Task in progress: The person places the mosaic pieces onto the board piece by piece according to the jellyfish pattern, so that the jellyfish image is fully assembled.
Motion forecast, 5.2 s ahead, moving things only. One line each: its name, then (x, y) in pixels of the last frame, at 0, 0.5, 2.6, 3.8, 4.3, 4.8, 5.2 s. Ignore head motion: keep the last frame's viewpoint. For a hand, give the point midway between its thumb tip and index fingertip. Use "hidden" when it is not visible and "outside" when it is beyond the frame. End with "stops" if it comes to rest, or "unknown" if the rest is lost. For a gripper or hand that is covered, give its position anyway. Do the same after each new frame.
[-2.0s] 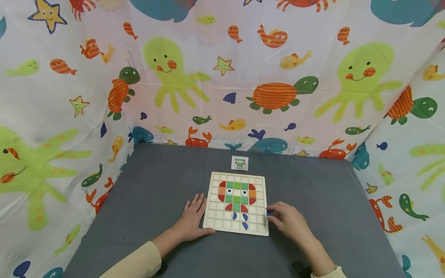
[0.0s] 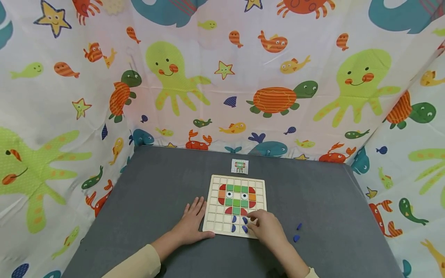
blue semicircle mosaic piece: (299, 226) hidden (297, 221) (270, 210) (244, 212) (231, 215) (228, 216)
right hand: (249, 221) (286, 220) (296, 221) (268, 210) (243, 211) (228, 216) (227, 216)

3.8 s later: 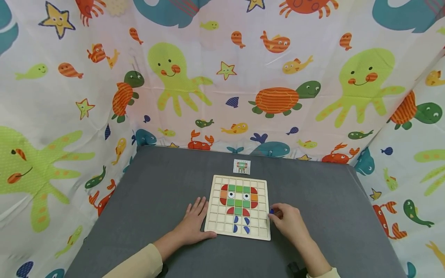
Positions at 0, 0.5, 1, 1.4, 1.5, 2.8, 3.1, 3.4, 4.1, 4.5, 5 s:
blue semicircle mosaic piece: (272, 211) (246, 212) (233, 216) (229, 216) stops
right hand: (270, 211) (245, 212) (230, 216) (228, 217) (228, 217) (269, 217) (290, 226) (301, 236) (295, 233) (302, 232) (301, 231)

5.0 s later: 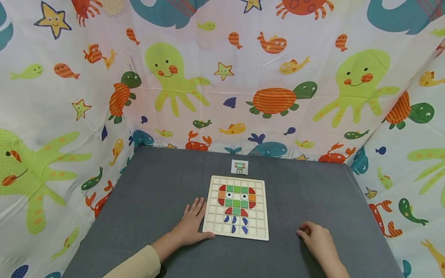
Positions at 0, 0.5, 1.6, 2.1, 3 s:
blue semicircle mosaic piece: (300, 235) (299, 233) (263, 221) (237, 221) (228, 225)
right hand: (299, 230) (298, 234) (260, 220) (236, 221) (225, 226)

